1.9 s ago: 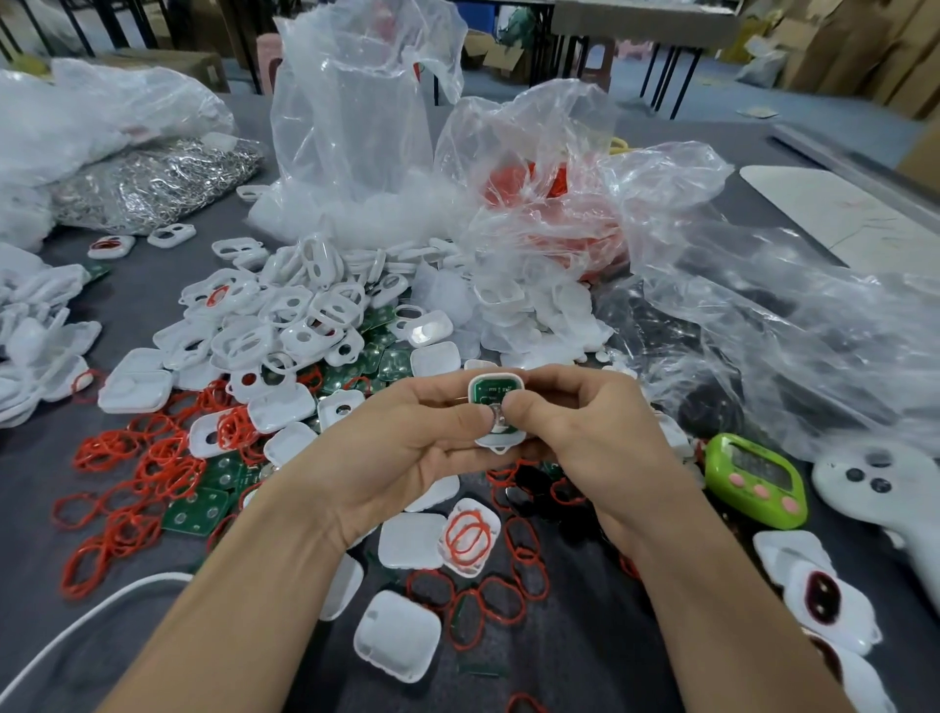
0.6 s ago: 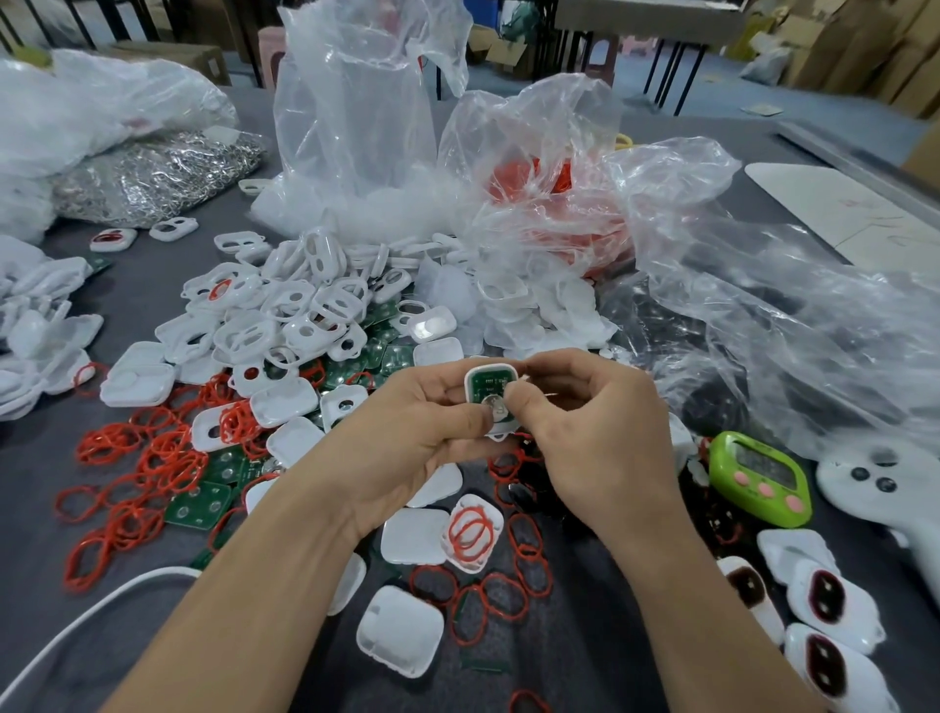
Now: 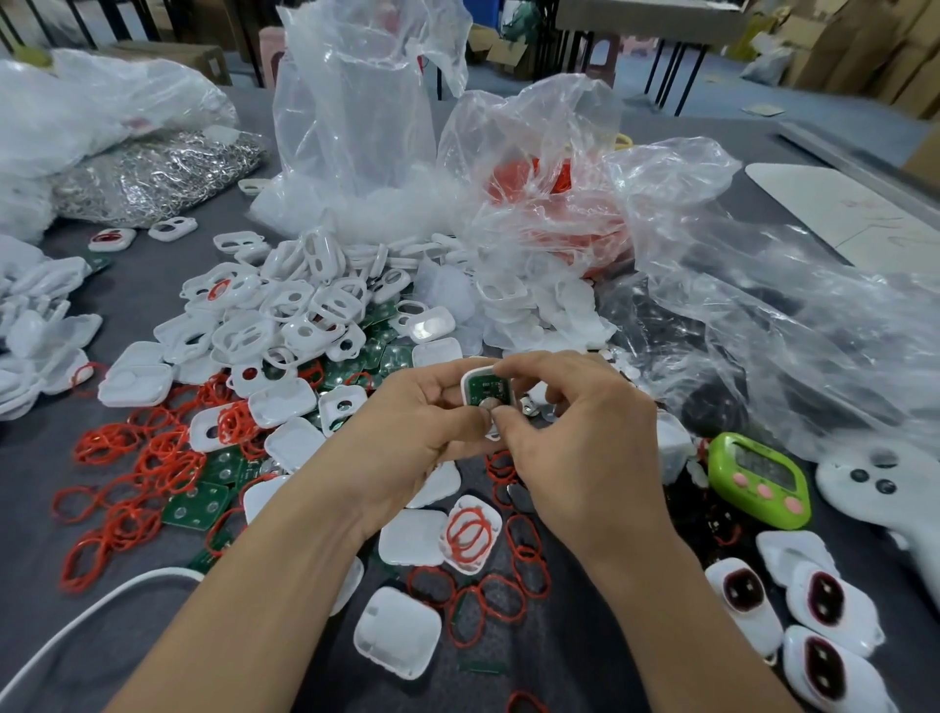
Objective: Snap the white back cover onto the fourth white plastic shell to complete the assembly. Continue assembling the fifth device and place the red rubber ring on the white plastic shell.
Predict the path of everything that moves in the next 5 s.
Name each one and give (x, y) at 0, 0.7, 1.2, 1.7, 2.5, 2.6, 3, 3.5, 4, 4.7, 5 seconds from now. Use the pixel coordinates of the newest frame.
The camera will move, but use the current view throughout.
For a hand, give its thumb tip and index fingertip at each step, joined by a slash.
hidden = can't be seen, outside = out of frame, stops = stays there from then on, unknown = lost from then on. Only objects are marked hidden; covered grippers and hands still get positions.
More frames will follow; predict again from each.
green circuit board with coin battery: (488, 394) (489, 400) (489, 399) (488, 396) (485, 394) (485, 392) (487, 398) (486, 395) (487, 395) (532, 381) (523, 391)
left hand: (493, 424)/(521, 376) (499, 434)/(533, 385) (507, 428)/(536, 377) (503, 425)/(536, 375) (493, 419)/(522, 375) (495, 418)/(526, 376) (498, 424)/(530, 380) (488, 422)/(515, 373) (491, 419)/(519, 375) (480, 412)/(515, 377) (474, 413)/(514, 374)
right hand: (487, 411)/(489, 364) (508, 403)/(493, 377) (504, 397)/(496, 372) (504, 393)/(501, 365) (513, 382)/(513, 367) (501, 402)/(497, 368) (486, 421)/(484, 373) (488, 428)/(489, 377) (488, 430)/(487, 368) (537, 380)/(546, 368) (531, 380)/(535, 373)

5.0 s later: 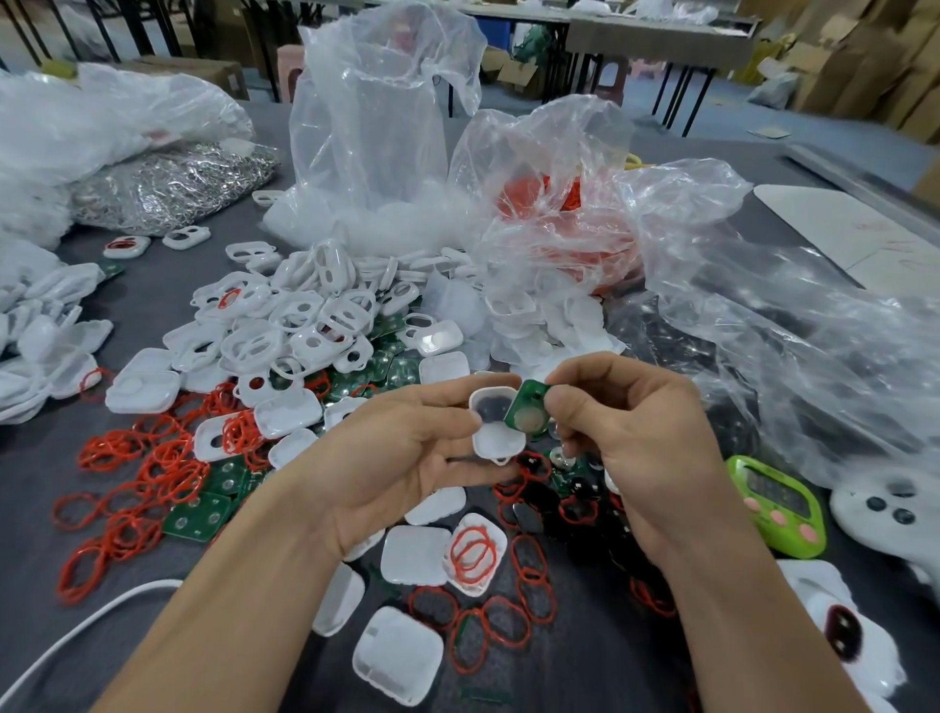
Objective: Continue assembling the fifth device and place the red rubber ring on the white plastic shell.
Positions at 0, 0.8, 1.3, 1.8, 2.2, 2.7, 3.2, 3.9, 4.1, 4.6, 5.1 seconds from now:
green circuit board with coin battery: (530, 409) (502, 433) (500, 434) (498, 433) (498, 433) (494, 427) (494, 432) (492, 422) (494, 422) (492, 425) (497, 419)
left hand: (480, 429)/(521, 391) (484, 400)/(532, 407) (449, 491)/(536, 418) (457, 488)/(536, 416) (457, 487)/(536, 416) (500, 448)/(534, 408) (496, 452)/(533, 409) (493, 442)/(527, 403) (487, 428)/(524, 404) (484, 429)/(521, 409) (491, 426)/(528, 404)
right hand: (538, 398)/(543, 391) (508, 415)/(513, 405) (502, 416)/(506, 400) (502, 415)/(505, 396) (501, 416)/(502, 394) (499, 408)/(517, 380) (505, 417)/(491, 412) (502, 420)/(490, 402) (505, 426)/(494, 403) (497, 420)/(489, 394) (490, 435)/(487, 394)

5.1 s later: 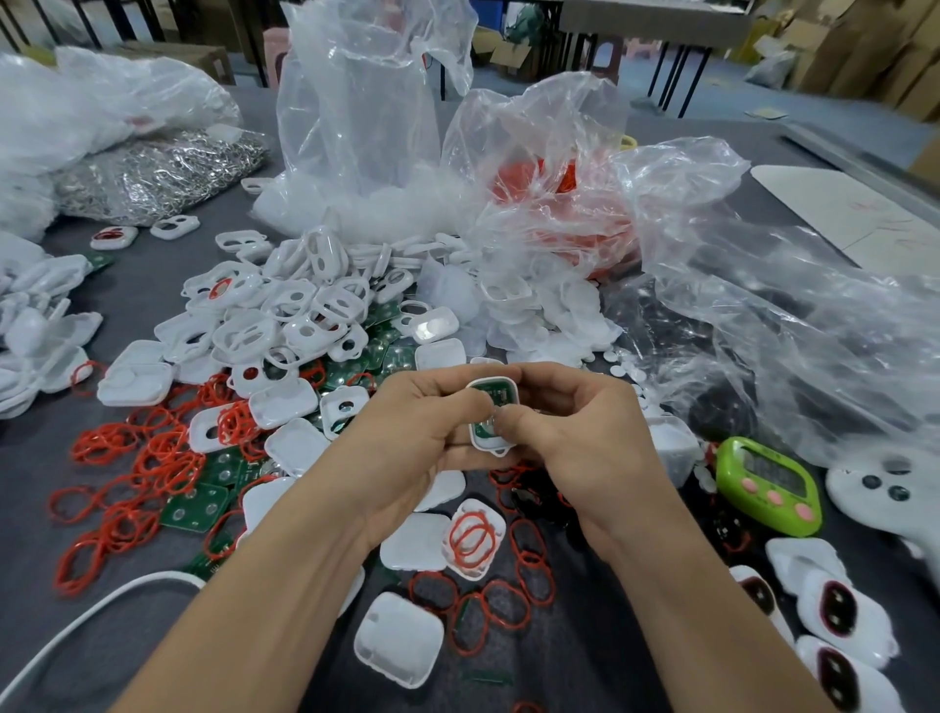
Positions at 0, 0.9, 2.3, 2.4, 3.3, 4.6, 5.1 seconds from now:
white plastic shell with dark red-rimmed window: (493, 415) (498, 410) (494, 411) (494, 410) (464, 390) (486, 406) (485, 404)
green circuit board with coin battery: (495, 404) (498, 401) (494, 403) (494, 402) (464, 386) hidden hidden
white back cover: hidden hidden hidden hidden (549, 380) (493, 398) (488, 398)
left hand: (489, 412)/(526, 388) (491, 400)/(529, 381) (483, 417)/(530, 386) (486, 417)/(530, 385) (469, 392)/(492, 364) (466, 386)/(508, 374) (477, 391)/(510, 369)
right hand: (488, 420)/(485, 379) (505, 392)/(490, 366) (488, 416)/(485, 378) (488, 415)/(488, 375) (600, 375)/(567, 352) (507, 364)/(499, 356) (503, 362)/(496, 372)

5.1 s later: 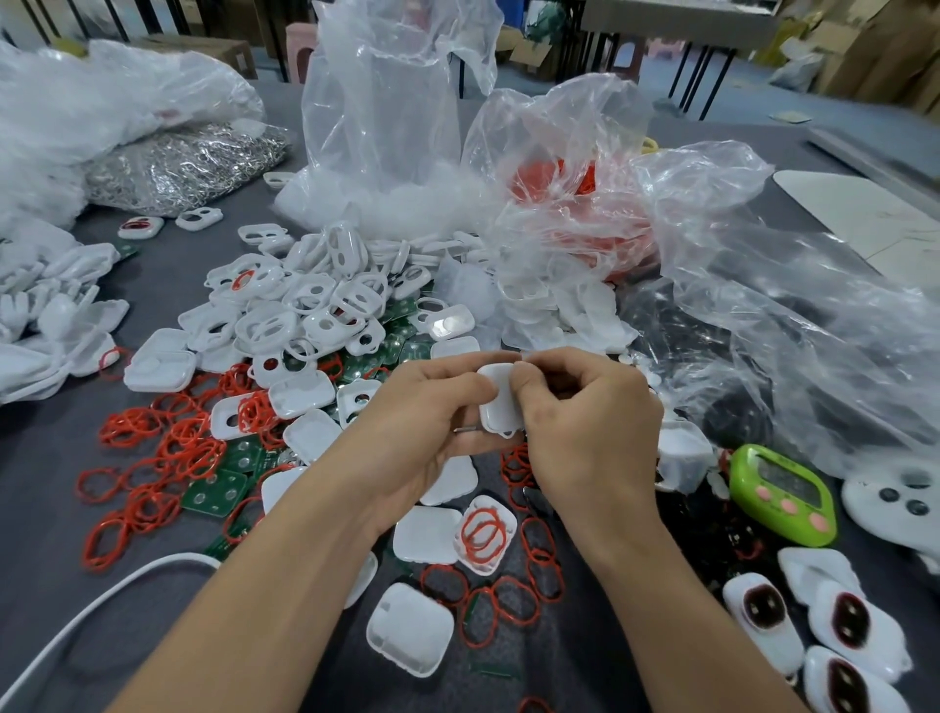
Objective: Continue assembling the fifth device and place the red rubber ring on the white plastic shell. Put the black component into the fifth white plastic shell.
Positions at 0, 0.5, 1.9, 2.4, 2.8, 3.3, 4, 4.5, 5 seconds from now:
white plastic shell with dark red-rimmed window: (499, 403) (506, 400) (510, 393) (519, 390) (514, 387) (517, 393) (519, 378) (516, 390) (516, 391)
white back cover: (502, 397) (509, 395) (512, 389) (521, 382) (516, 380) (517, 389) hidden hidden hidden
left hand: (492, 389)/(525, 368) (491, 390)/(529, 367) (504, 370)/(500, 359) (512, 396)/(520, 346) (512, 397)/(520, 349) (522, 371)/(532, 343) (505, 355)/(520, 338) (512, 376)/(532, 358) (530, 373)/(533, 362)
right hand: (519, 361)/(511, 371) (522, 360)/(504, 370) (519, 364)/(500, 357) (527, 395)/(511, 357) (513, 397)/(507, 357) (527, 382)/(515, 361) (513, 380)/(494, 369) (512, 384)/(492, 381) (505, 417)/(490, 389)

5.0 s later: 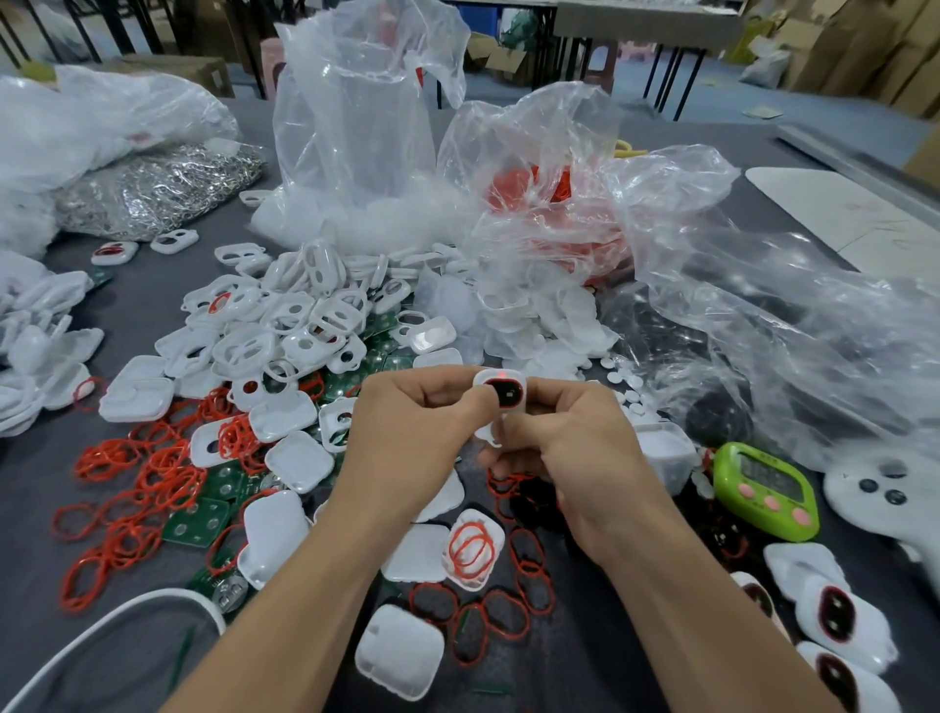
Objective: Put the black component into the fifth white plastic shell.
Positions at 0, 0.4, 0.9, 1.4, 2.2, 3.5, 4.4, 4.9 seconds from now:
white plastic shell with dark red-rimmed window: (498, 403) (498, 386) (773, 557) (781, 567) (793, 582) stops
white back cover: hidden hidden hidden hidden (458, 375) (485, 400) (508, 406) (504, 372)
left hand: (510, 385)/(513, 373) (496, 388)/(499, 372) (520, 372)/(540, 346) (543, 464)/(529, 337) (449, 385)/(456, 363) (467, 332)/(474, 376) (494, 394)/(503, 352) (511, 390)/(523, 368)
right hand: (489, 429)/(472, 401) (500, 408)/(491, 388) (814, 586)/(810, 557) (752, 519)/(718, 500) (509, 350)/(474, 323) (479, 352)/(446, 400) (523, 354)/(531, 344) (521, 364)/(519, 358)

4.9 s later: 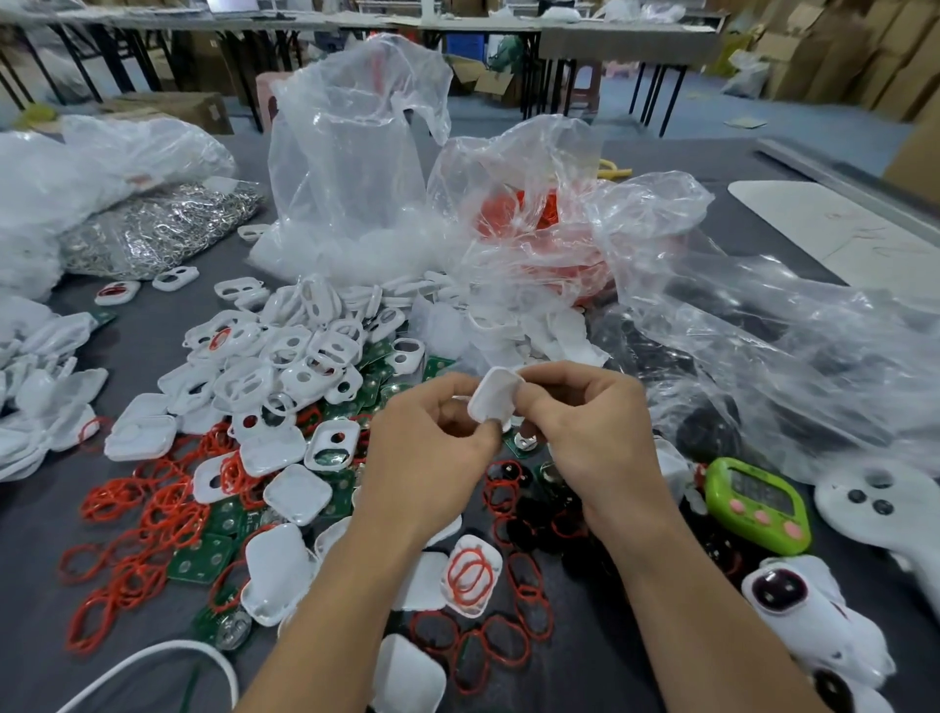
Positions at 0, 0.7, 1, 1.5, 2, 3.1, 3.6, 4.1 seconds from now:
white back cover: (495, 397) (409, 382) (402, 361) (470, 402) (483, 388) (459, 391) hidden hidden
left hand: (503, 414)/(513, 393) (428, 388)/(425, 377) (415, 374)/(418, 379) (484, 406)/(488, 387) (451, 386)/(475, 367) (444, 380)/(445, 364) (278, 359)/(277, 333) (371, 338)/(358, 309)
right hand: (512, 389)/(509, 383) (559, 390)/(541, 359) (479, 420)/(458, 377) (485, 388)/(477, 390) (492, 404)/(502, 420) (497, 386)/(463, 355) (356, 347)/(359, 372) (462, 405)/(444, 408)

